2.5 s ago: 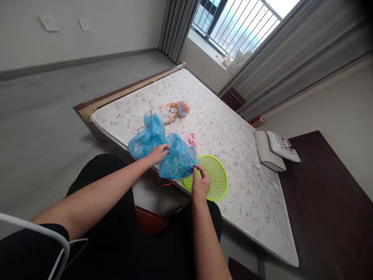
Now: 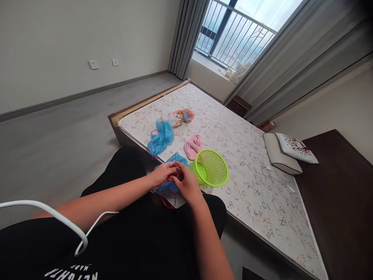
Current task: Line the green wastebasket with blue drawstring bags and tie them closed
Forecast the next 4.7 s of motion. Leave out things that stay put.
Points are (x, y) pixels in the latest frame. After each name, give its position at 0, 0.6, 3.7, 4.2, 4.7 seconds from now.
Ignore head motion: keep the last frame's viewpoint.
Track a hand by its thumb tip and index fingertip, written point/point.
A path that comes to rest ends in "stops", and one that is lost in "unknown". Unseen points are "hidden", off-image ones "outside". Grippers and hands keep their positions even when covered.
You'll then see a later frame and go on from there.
blue drawstring bag: (174, 173) (176, 175) (224, 177) (214, 163) (208, 165)
left hand: (182, 168)/(180, 169) (160, 148)/(162, 149) unknown
right hand: (174, 177)/(175, 162) (199, 173)/(198, 169) (229, 189)/(223, 186) (229, 185)/(228, 183) (232, 182)/(234, 180)

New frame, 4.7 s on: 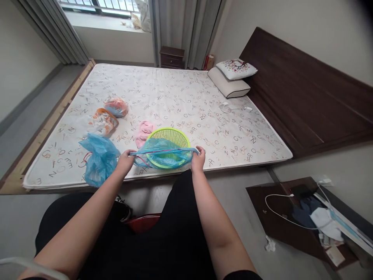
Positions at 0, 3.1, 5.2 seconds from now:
blue drawstring bag: (163, 154) (113, 160) (130, 165)
green wastebasket: (167, 148) (107, 158) (125, 162)
small pink-orange bag of trash: (117, 107) (117, 107) (138, 156)
right hand: (194, 152)/(196, 147) (129, 115)/(132, 119) (133, 159)/(134, 158)

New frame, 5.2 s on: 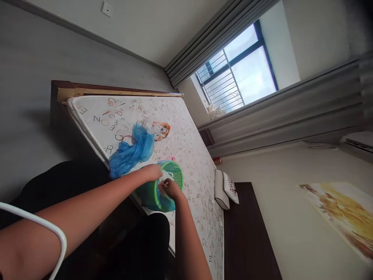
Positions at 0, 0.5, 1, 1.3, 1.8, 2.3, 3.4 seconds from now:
blue drawstring bag: (161, 191) (162, 185) (161, 185) (162, 185) stops
left hand: (160, 173)/(158, 173) (156, 174)/(154, 172) (159, 158)/(151, 162) (150, 166)/(147, 168) (148, 172)/(147, 172) (153, 161)/(150, 160) (161, 156)/(158, 155)

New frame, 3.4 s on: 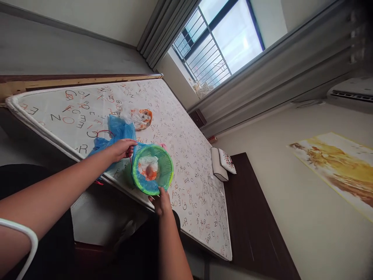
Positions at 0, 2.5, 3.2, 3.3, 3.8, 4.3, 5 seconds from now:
blue drawstring bag: (151, 171) (164, 180) (150, 174) (152, 174) (158, 172) (156, 181) (152, 186)
left hand: (139, 145)/(136, 144) (158, 145)/(160, 137) (148, 128)/(149, 136) (147, 127)/(152, 132) (147, 128)/(148, 118) (155, 136)/(160, 130) (171, 173)/(172, 174)
right hand: (159, 186)/(159, 185) (177, 190)/(177, 189) (162, 185)/(165, 186) (166, 185)/(172, 183) (179, 179)/(184, 171) (197, 171)/(197, 169) (186, 160)/(187, 162)

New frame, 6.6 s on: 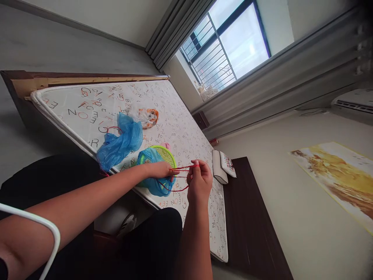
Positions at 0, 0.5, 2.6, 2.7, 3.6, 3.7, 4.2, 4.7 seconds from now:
left hand: (182, 175)/(171, 182) (173, 173)/(170, 172) (180, 191)/(174, 193) (181, 188)/(178, 195) (180, 166)/(176, 171) (180, 161)/(175, 165) (176, 159)/(172, 162) (179, 169)/(173, 173)
right hand: (196, 160)/(192, 162) (197, 161)/(194, 162) (190, 167)/(192, 165) (192, 167)/(193, 165) (199, 170)/(201, 168) (197, 174)/(200, 170) (182, 180)/(178, 174) (170, 172)/(171, 168)

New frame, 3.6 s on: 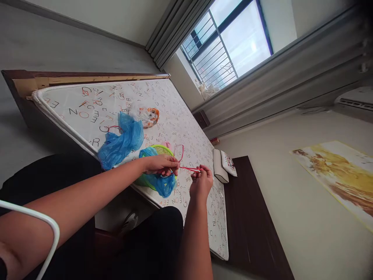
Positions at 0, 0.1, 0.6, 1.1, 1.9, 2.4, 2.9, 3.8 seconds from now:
blue drawstring bag: (160, 177) (159, 176) (159, 175) (159, 179) (157, 181) (161, 177) (163, 172) (183, 136)
green wastebasket: (155, 166) (155, 166) (155, 166) (155, 166) (155, 166) (155, 166) (155, 166) (142, 164)
left hand: (181, 165)/(177, 170) (181, 160)/(176, 164) (177, 157)/(173, 161) (180, 168)/(174, 172) (175, 159)/(172, 165) (178, 158)/(176, 163) (172, 154)/(171, 158) (148, 158)/(149, 154)
right hand: (200, 169)/(202, 167) (197, 173)/(201, 169) (183, 179)/(179, 173) (171, 171)/(172, 167) (171, 170)/(171, 166) (187, 168)/(184, 170) (192, 175)/(195, 173) (232, 93)/(236, 86)

